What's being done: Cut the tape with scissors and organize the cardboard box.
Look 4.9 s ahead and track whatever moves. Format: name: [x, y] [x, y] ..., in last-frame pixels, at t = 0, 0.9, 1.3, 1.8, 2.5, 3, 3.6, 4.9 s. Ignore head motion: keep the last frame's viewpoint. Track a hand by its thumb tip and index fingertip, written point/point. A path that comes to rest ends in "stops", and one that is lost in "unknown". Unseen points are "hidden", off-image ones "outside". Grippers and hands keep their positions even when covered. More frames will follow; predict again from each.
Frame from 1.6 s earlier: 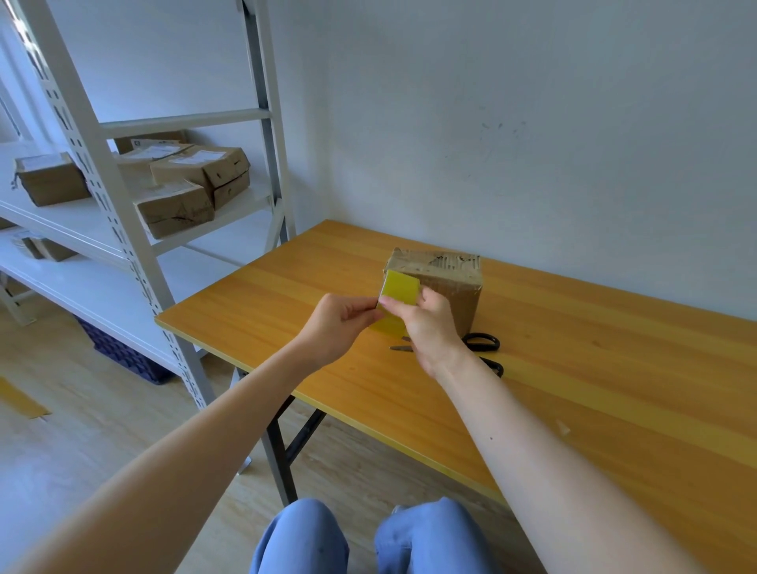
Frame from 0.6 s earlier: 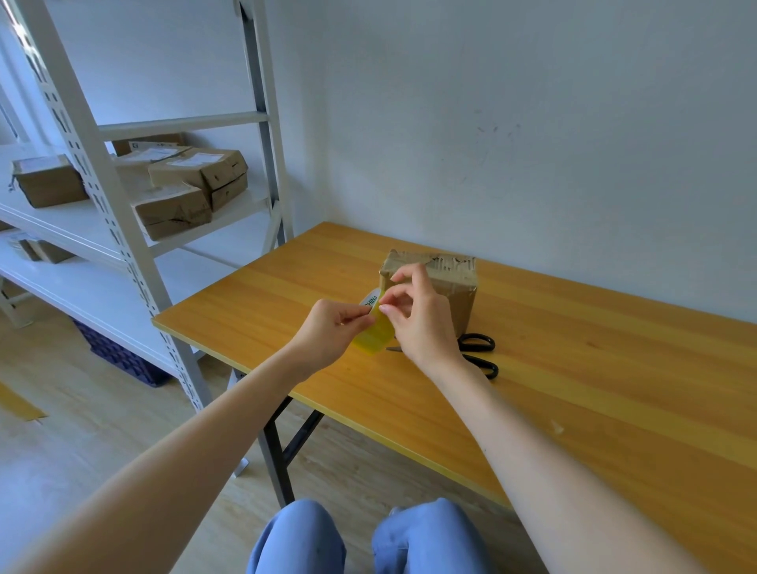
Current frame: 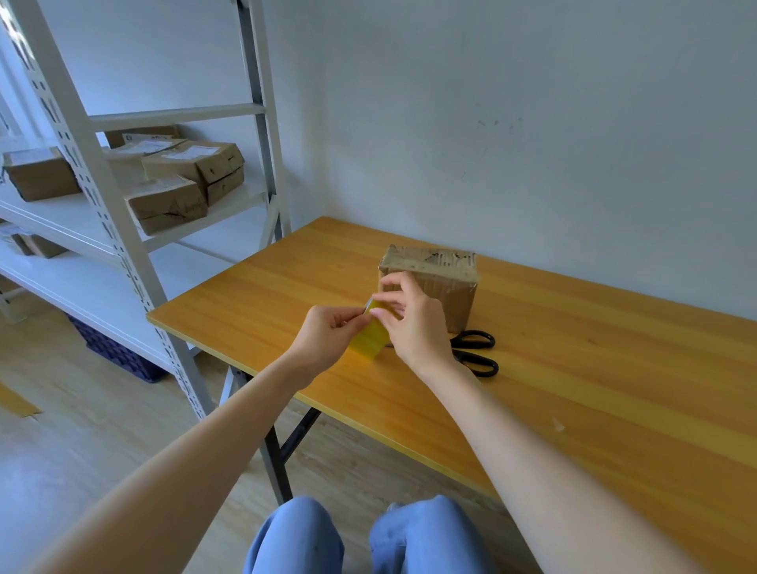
yellow tape roll: [371, 330] [375, 327] [368, 290] [379, 274] [385, 272] [382, 271] [377, 282] [372, 283]
left hand: [367, 310]/[379, 308] [374, 311]/[378, 310] [354, 304]/[363, 293] [365, 298]/[374, 289] [371, 300]/[380, 289] [369, 299]/[379, 288] [373, 308]/[376, 304] [370, 305]/[374, 299]
right hand: [372, 308]/[381, 282] [387, 296]/[398, 283] [379, 286]/[380, 278] [385, 280]/[387, 265] [385, 277]/[387, 264] [382, 278]/[383, 267] [389, 282]/[386, 286] [377, 282]/[370, 284]

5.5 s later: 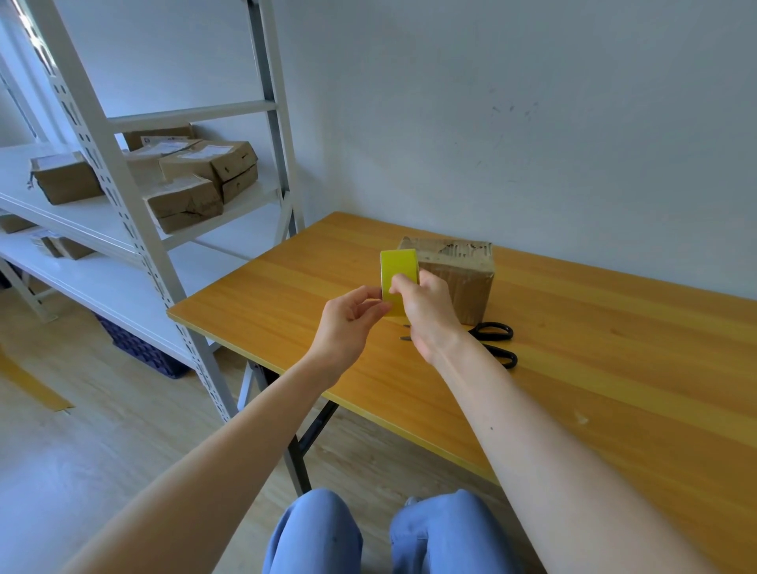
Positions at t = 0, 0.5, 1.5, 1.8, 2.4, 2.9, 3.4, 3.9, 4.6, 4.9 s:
left hand: [388, 301]/[396, 294] [384, 304]/[393, 296] [371, 301]/[386, 289] [368, 297]/[382, 288] [372, 297]/[384, 287] [382, 308]/[391, 294] [379, 306]/[390, 301] [373, 313]/[380, 301] stops
right hand: [392, 286]/[400, 289] [388, 300]/[400, 293] [370, 276]/[369, 273] [372, 280]/[365, 272] [376, 277]/[365, 270] [380, 277]/[375, 287] [371, 283]/[374, 278] [387, 305]/[371, 281] [380, 294]/[367, 288] [383, 295]/[372, 294]

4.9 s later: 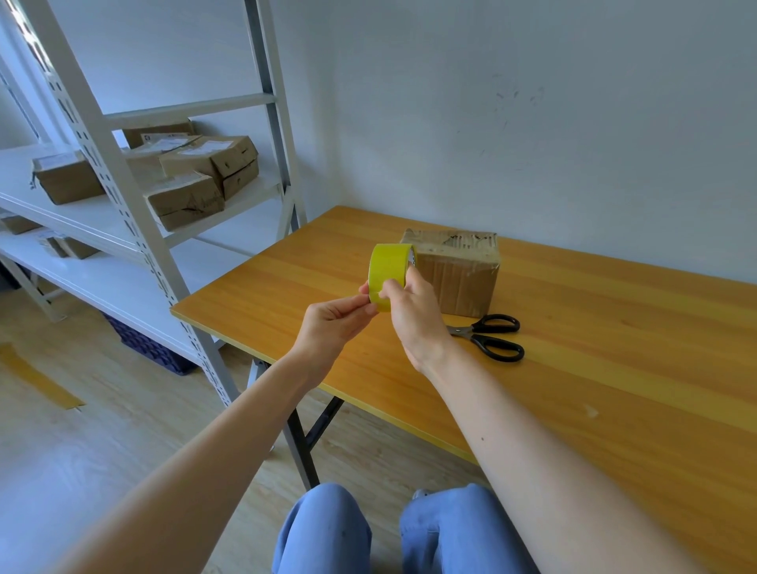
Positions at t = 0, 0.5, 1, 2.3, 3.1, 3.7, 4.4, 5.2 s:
yellow tape roll: [390, 275] [388, 278] [373, 302] [376, 315] [363, 267] [344, 237] [344, 255] [340, 272]
left hand: [374, 311]/[379, 299] [371, 310]/[376, 298] [367, 301]/[369, 289] [380, 307]/[384, 315] [329, 276]/[349, 238] [313, 225]/[360, 183] [322, 238]/[365, 212] [332, 248]/[373, 244]
right hand: [385, 289]/[375, 288] [386, 303]/[366, 281] [380, 298]/[369, 268] [384, 301]/[389, 302] [424, 259]/[426, 259] [455, 220]/[459, 229] [448, 240]/[453, 248] [409, 270]/[411, 235]

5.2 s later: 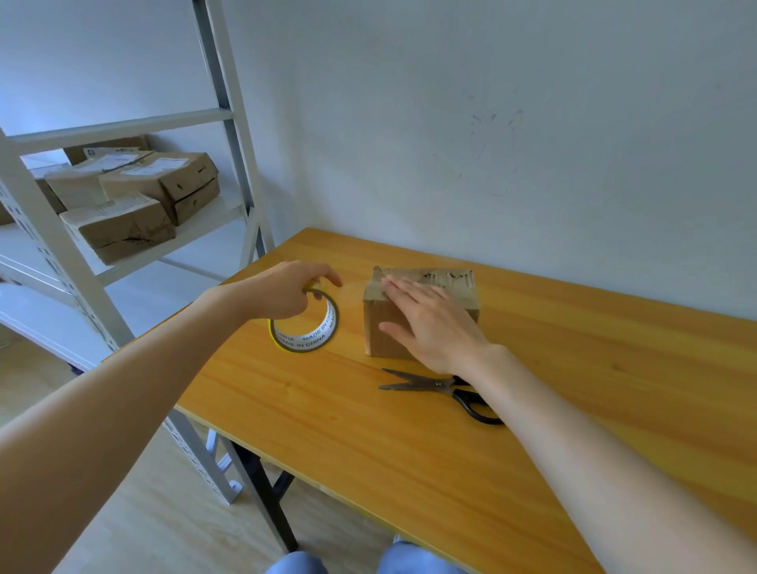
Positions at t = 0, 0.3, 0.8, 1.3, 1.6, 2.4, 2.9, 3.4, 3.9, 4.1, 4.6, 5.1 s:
yellow tape roll: [303, 318] [302, 325] [307, 333] [309, 335] [311, 336] [305, 332] [301, 314] [287, 302] [313, 301] [323, 301] [370, 285] [369, 278]
black-handled scissors: [450, 388] [450, 388] [454, 388] [426, 387] [383, 365] [375, 359] [377, 350] [375, 371] [376, 386] stops
left hand: [292, 291]/[341, 285] [291, 297]/[339, 294] [301, 309]/[341, 297] [301, 315]/[340, 297] [302, 312]/[341, 296] [300, 309]/[340, 290] [305, 300]/[347, 271] [282, 274]/[325, 253] [291, 284]/[344, 242] [295, 279]/[357, 241] [333, 269]/[394, 192] [343, 258]/[406, 212]
right hand: [381, 318]/[383, 275] [416, 324]/[411, 281] [468, 393]/[470, 376] [399, 388]/[425, 415] [362, 343]/[374, 399] [350, 342]/[369, 384] [349, 335]/[372, 377] [346, 374]/[389, 399] [386, 392]/[400, 369] [392, 332]/[397, 347] [418, 253]/[422, 250] [458, 247]/[463, 245]

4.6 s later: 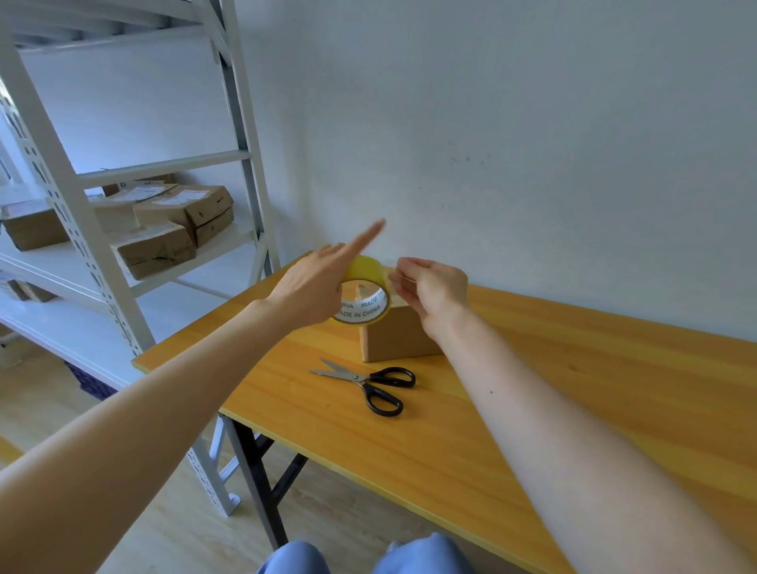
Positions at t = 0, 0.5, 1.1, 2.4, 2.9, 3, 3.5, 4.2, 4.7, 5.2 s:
yellow tape roll: [360, 291] [365, 284] [352, 275] [359, 279] [365, 280] [367, 280] [374, 281] [366, 270] [359, 271] [352, 251]
left hand: [331, 278]/[378, 219] [339, 271]/[390, 235] [344, 255]/[404, 240] unknown
right hand: [398, 266]/[400, 263] [432, 263]/[436, 261] [432, 259]/[436, 258] [433, 265]/[436, 270] unknown

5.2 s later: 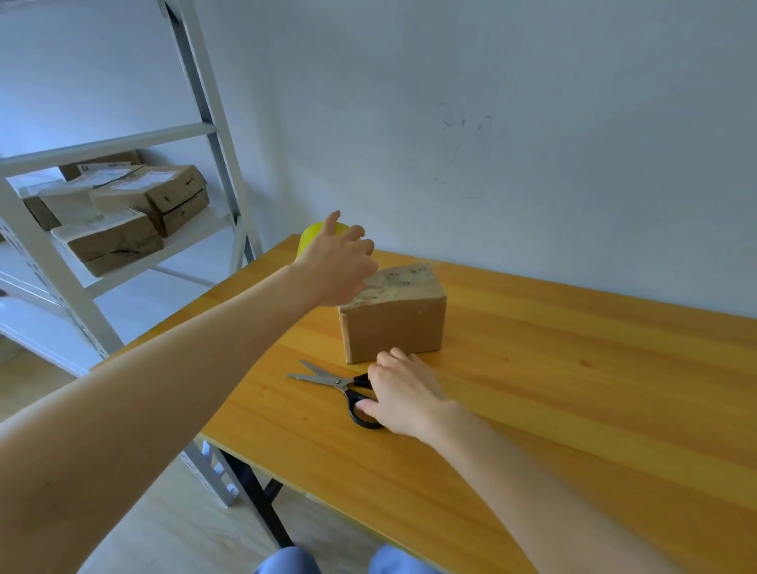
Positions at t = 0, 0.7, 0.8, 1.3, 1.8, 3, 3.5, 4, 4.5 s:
yellow tape roll: [319, 243] [315, 239] [313, 238] [313, 233] [301, 234] [287, 383] stops
black-handled scissors: [350, 387] [417, 319] [406, 311] [391, 296] [396, 306] [383, 320] [379, 322] [388, 310] [410, 287]
small brown cardboard box: [393, 312] [393, 312] [393, 312] [393, 312] [393, 312] [393, 312] [379, 323] [391, 319] [397, 316]
left hand: [365, 278]/[361, 269] [367, 274]/[366, 273] [367, 274]/[367, 273] [370, 269]/[369, 271] [358, 261]/[356, 265] [302, 291]/[301, 291] [360, 333]/[314, 269] [368, 328]/[318, 265] [375, 322]/[343, 264]
right hand: [355, 386]/[372, 371] [407, 298]/[413, 358] [397, 286]/[402, 344] [381, 270]/[384, 325] [374, 289]/[391, 321] [358, 303]/[377, 345] [351, 304]/[373, 350] [374, 288]/[373, 345] [395, 272]/[393, 318]

